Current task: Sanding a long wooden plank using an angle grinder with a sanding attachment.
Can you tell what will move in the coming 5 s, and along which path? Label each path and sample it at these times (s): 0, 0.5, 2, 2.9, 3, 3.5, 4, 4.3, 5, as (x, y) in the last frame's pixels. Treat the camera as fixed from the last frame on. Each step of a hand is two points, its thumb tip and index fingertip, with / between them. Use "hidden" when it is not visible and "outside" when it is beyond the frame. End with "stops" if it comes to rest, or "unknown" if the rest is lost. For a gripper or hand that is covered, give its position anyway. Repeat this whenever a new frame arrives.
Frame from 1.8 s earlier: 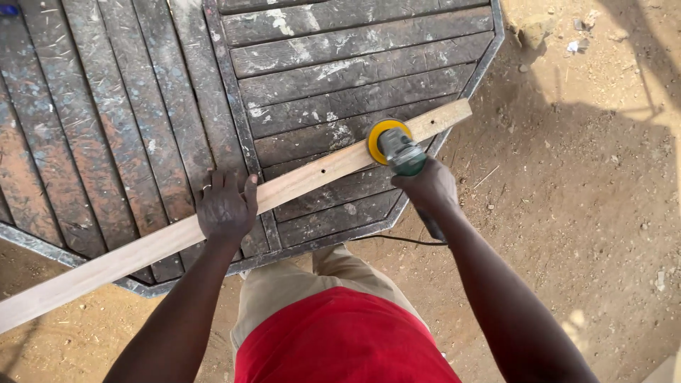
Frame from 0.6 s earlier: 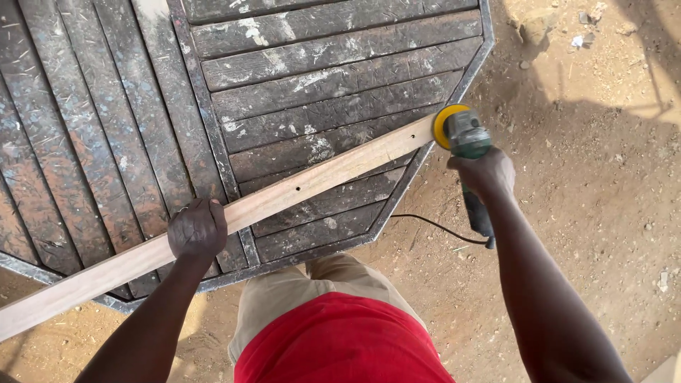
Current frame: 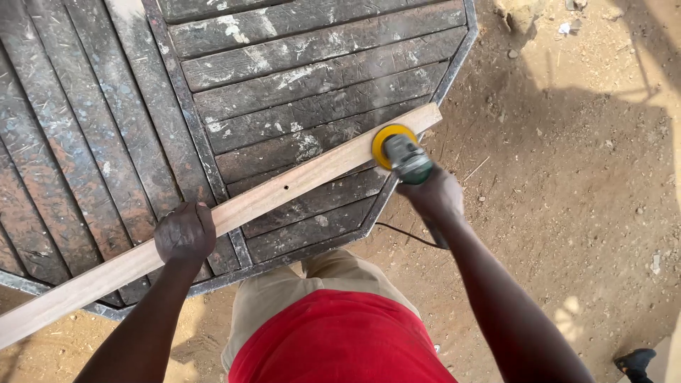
green angle grinder with yellow sanding disc: (411, 164) (369, 183) (471, 128) (420, 141) (440, 134) (290, 199) (344, 192) (296, 218) (481, 132)
right hand: (396, 191)/(416, 179) (361, 210)/(383, 189) (447, 147)/(462, 151) (405, 170)/(430, 160) (424, 161)/(447, 154) (288, 228)/(311, 202) (325, 220)/(358, 204) (284, 245)/(310, 222) (459, 153)/(476, 153)

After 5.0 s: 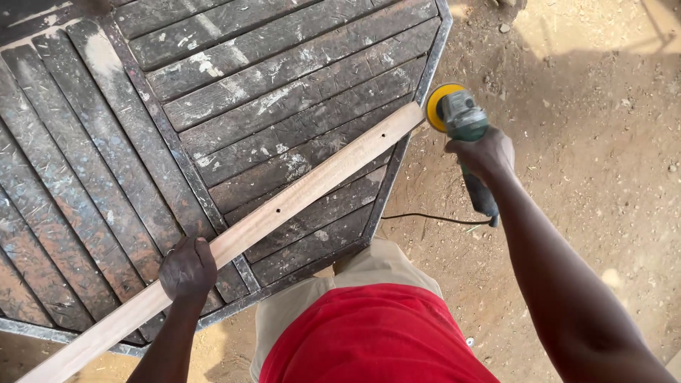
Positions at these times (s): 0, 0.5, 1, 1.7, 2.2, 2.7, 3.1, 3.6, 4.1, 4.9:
long pale wooden plank: (151, 300) (152, 301) (148, 303) (150, 303) (149, 303) (150, 303) (158, 300) (132, 278) (143, 270) (147, 265)
green angle grinder with yellow sanding disc: (466, 123) (378, 186) (455, 161) (455, 164) (455, 155) (450, 156) (447, 184) (434, 197) (443, 187) (288, 214)
left hand: (201, 242)/(201, 252) (197, 240)/(199, 252) (194, 241)/(199, 253) (196, 241)/(201, 251) (196, 240)/(198, 252) (196, 241)/(200, 251) (240, 258)/(215, 234) (229, 246)/(197, 207) (204, 199)/(195, 211) (178, 196)/(183, 208)
right hand: (447, 148)/(466, 145) (377, 212)/(392, 184) (439, 181)/(455, 162) (437, 181)/(452, 172) (434, 174)/(448, 162) (430, 174)/(447, 164) (424, 203)/(440, 194) (411, 223)/(430, 211) (421, 211)/(439, 201) (291, 239)/(308, 212)

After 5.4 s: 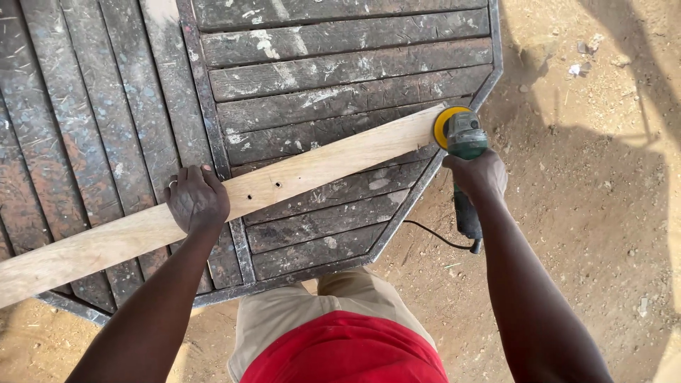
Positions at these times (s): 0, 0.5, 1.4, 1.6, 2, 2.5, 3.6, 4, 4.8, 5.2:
green angle grinder with yellow sanding disc: (467, 143) (372, 160) (447, 163) (452, 162) (421, 167) (424, 159) (432, 171) (397, 187) (351, 211) (411, 179)
right hand: (445, 163)/(466, 165) (365, 188)/(386, 175) (422, 186)/(436, 191) (425, 184)/(438, 191) (400, 193)/(416, 191) (405, 180)/(415, 180) (410, 190)/(420, 193) (380, 208)/(390, 211) (343, 239)/(364, 220) (391, 202)/(415, 194)

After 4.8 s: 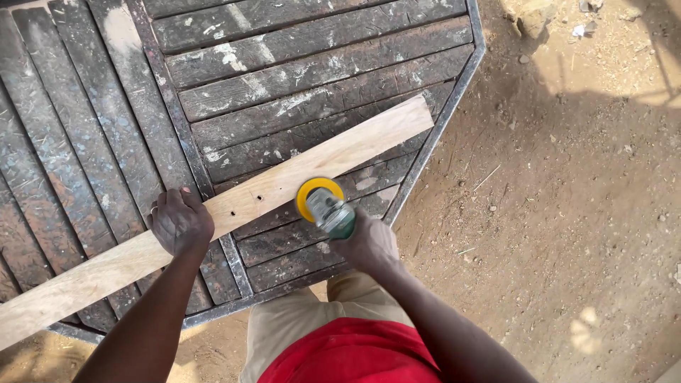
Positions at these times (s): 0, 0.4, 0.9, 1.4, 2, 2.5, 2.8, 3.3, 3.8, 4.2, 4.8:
long pale wooden plank: (137, 257) (136, 257) (130, 263) (111, 275) (109, 272) (114, 270) (119, 268) (126, 263) (128, 264) (127, 264) (121, 267)
green angle grinder with yellow sanding disc: (333, 216) (391, 175) (394, 165) (228, 242) (325, 174) (205, 248) (323, 201) (232, 259) (243, 244) (299, 204) (170, 272)
left hand: (184, 190)/(184, 202) (184, 191)/(185, 202) (172, 193)/(177, 199) (33, 270)/(11, 268) (42, 262)/(22, 256) (47, 267)/(28, 256) (49, 269)/(34, 257) (49, 270)/(38, 257) (52, 269)/(44, 256) (51, 271)/(42, 256) (43, 274)/(38, 258)
right hand: (327, 246)/(348, 224) (373, 202)/(399, 190) (376, 193)/(402, 187) (219, 275)/(251, 249) (305, 200)/(331, 192) (191, 278)/(225, 256) (300, 227)/(332, 221) (215, 288)/(248, 264) (230, 277)/(259, 255) (281, 235)/(310, 221) (171, 292)/(197, 265)

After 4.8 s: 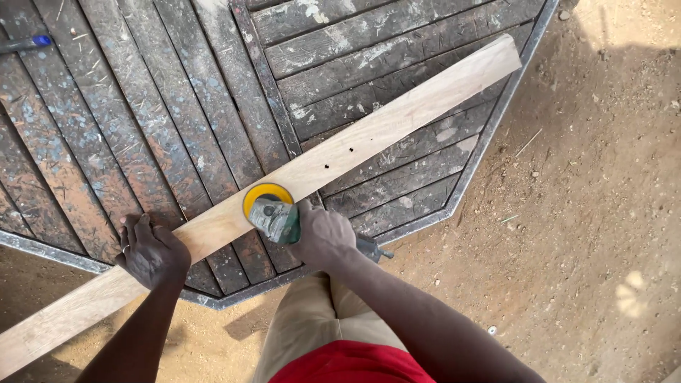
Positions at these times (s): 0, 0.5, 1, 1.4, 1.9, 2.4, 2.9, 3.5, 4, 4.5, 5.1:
long pale wooden plank: (219, 226) (223, 225) (223, 224) (219, 226) (162, 262) (222, 223) (199, 237) (128, 283) (181, 248) (180, 249) (198, 237)
green angle grinder with yellow sanding disc: (280, 221) (485, 91) (313, 186) (400, 145) (247, 235) (167, 302) (282, 250) (195, 275) (143, 285) (284, 219) (139, 308)
left hand: (158, 230)/(148, 217) (159, 229)/(149, 216) (158, 229)/(147, 216) (159, 226)/(146, 217) (82, 324)/(42, 295) (67, 347)/(24, 322) (63, 343)/(24, 321) (38, 366)/(3, 332) (50, 353)/outside (61, 344)/(22, 326) (58, 349)/(23, 320)
right hand: (285, 239)/(302, 215) (457, 119)/(487, 115) (318, 213)/(335, 187) (380, 176)/(410, 163) (232, 268)/(269, 245) (163, 333)/(190, 304) (266, 276)/(298, 260) (182, 310)/(218, 280) (134, 323)/(175, 277) (265, 248)/(296, 240) (129, 342)/(164, 298)

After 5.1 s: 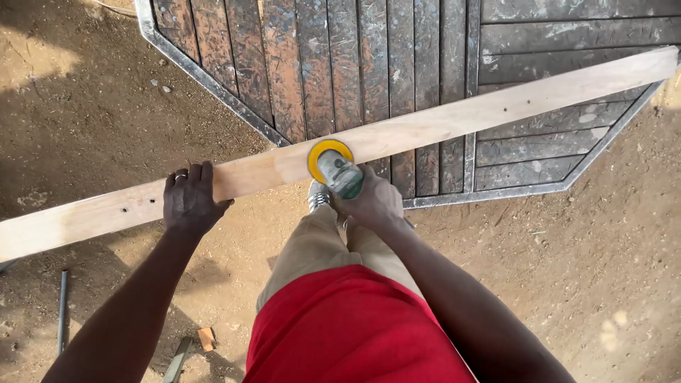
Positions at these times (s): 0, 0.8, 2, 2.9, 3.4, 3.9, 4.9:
long pale wooden plank: (369, 141) (369, 141) (368, 140) (484, 110) (587, 77) (533, 96) (519, 98)
green angle grinder with yellow sanding disc: (344, 177) (352, 191) (561, 123) (645, 125) (548, 119) (425, 172) (452, 140)
left hand: (226, 203)/(206, 168) (227, 201)/(205, 164) (228, 205)/(205, 174) (377, 178)/(357, 143) (363, 155)/(328, 138) (240, 178)/(246, 182) (235, 178)/(250, 187)
right hand: (338, 200)/(357, 177) (346, 213)/(369, 194) (533, 143)/(562, 140) (612, 140)/(631, 150) (529, 141)/(548, 135) (415, 198)/(435, 176) (438, 166)/(464, 150)

